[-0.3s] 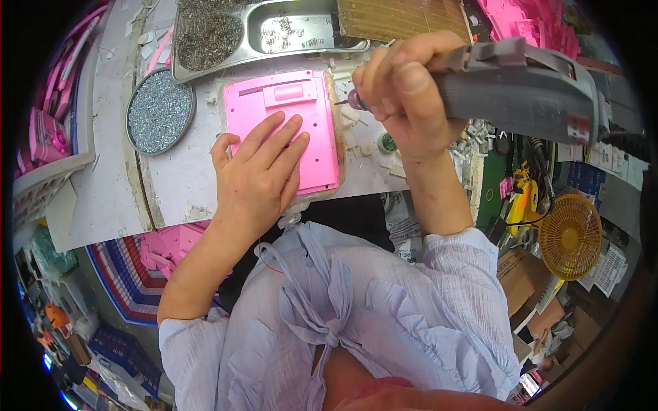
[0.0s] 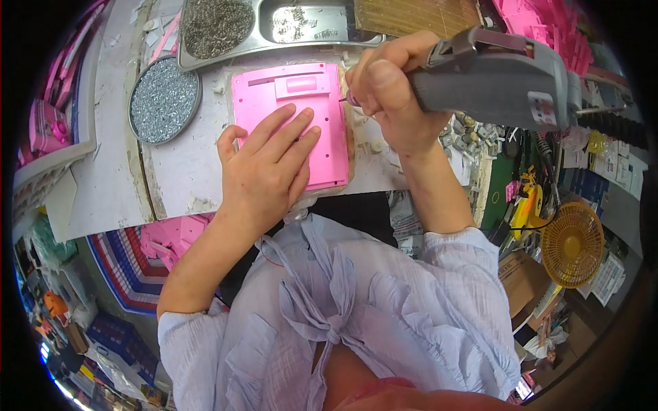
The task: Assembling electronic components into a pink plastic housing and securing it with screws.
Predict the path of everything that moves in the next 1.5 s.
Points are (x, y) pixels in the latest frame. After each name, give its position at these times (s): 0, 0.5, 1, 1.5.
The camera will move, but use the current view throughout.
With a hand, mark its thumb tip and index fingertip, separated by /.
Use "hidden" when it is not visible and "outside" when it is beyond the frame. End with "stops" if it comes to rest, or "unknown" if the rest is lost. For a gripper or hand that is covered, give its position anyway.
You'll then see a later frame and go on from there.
pink plastic housing: (290, 127) (288, 133) (149, 261) hidden
gray electric screwdriver: (478, 84) (505, 184) (568, 137) (522, 58)
left hand: (295, 163)/(313, 132) (302, 128)/(306, 95) (147, 279)/(152, 285) (52, 158)/(49, 165)
right hand: (389, 67)/(391, 68) (425, 170)/(419, 139) (551, 116)/(528, 81) (475, 41)/(455, 21)

